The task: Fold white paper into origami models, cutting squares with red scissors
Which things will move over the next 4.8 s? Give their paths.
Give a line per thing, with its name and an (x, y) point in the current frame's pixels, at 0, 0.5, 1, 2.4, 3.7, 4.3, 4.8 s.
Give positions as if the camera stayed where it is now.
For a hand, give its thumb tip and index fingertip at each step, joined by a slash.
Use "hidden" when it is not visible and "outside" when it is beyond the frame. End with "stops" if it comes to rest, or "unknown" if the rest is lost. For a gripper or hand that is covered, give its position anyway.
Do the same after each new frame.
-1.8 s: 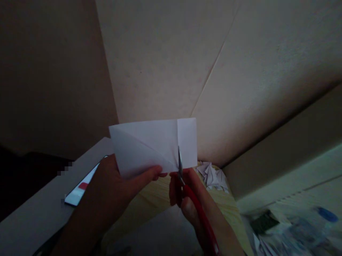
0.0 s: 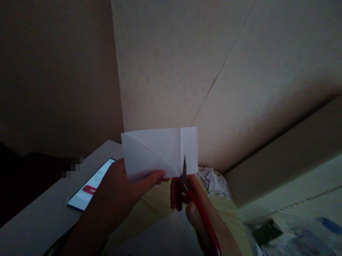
red-handled scissors: (186, 192) (188, 195) (188, 197) stops
right hand: (185, 202)/(170, 183) (188, 205)/(173, 185) (188, 207)/(172, 187) (190, 211)/(174, 189) (192, 210)/(171, 187) (189, 207)/(173, 192) (184, 207)/(173, 192)

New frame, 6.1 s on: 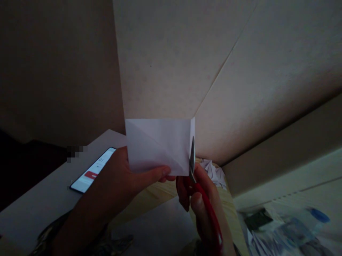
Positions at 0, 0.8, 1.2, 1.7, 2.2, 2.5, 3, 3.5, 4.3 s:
creased white paper: (159, 146) (163, 149) (163, 149) (162, 149) (159, 150) (163, 154) (164, 157) (165, 158) hidden
left hand: (169, 165)/(163, 162) (170, 170)/(163, 166) (169, 171)/(164, 169) (168, 170)/(161, 165) (169, 171)/(163, 170) (171, 174)/(162, 172) (169, 176)/(159, 170) (169, 177)/(159, 171) unknown
right hand: (193, 192)/(179, 185) (201, 191)/(178, 172) (198, 190)/(180, 170) (194, 190)/(183, 173) (194, 187)/(183, 170) (197, 187)/(182, 164) (195, 192)/(180, 166) (197, 190)/(178, 160) (197, 191)/(181, 168)

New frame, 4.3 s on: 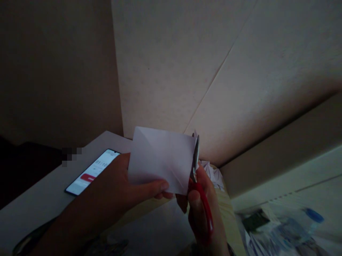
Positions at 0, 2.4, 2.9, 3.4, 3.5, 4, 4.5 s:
creased white paper: hidden (164, 166) (157, 187) (154, 202) (154, 204) stops
red-handled scissors: (194, 184) (194, 191) (183, 203) (182, 214) stops
right hand: (193, 194)/(179, 170) (193, 192)/(180, 183) (181, 209)/(169, 186) (177, 223)/(167, 189) (177, 223)/(168, 191) (177, 223)/(166, 195) (177, 223)/(164, 198)

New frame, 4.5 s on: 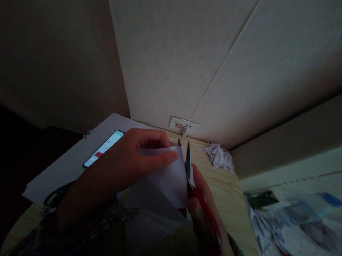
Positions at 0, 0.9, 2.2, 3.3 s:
creased white paper: (163, 181) (163, 183) (161, 176) (180, 149)
red-handled scissors: (192, 191) (191, 194) (194, 179) (203, 184)
left hand: (180, 155)/(166, 164) (180, 157)/(167, 166) (172, 143)/(164, 156) (170, 136)/(167, 141)
right hand: (189, 198)/(174, 175) (187, 206)/(179, 179) (198, 183)/(196, 175) (215, 140)/(214, 149)

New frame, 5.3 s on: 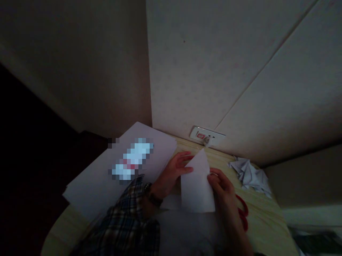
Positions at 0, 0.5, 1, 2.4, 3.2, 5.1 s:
creased white paper: (197, 185) (198, 193) (204, 190) (187, 165) (200, 161) (206, 167)
left hand: (196, 169)/(192, 154) (200, 173)/(197, 156) (192, 158)/(201, 181) (180, 154)/(171, 152) (190, 164)/(193, 155) (199, 176)/(202, 164)

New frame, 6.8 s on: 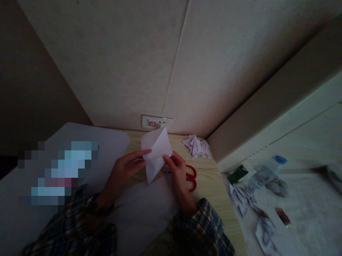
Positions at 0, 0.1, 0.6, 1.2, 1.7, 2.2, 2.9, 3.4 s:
right hand: (164, 157)/(165, 161) (164, 157)/(165, 161) (164, 156)/(165, 161) (167, 155)/(170, 164) (168, 156)/(170, 165) (167, 156)/(166, 165) (167, 156)/(168, 162) (169, 155)/(170, 164)

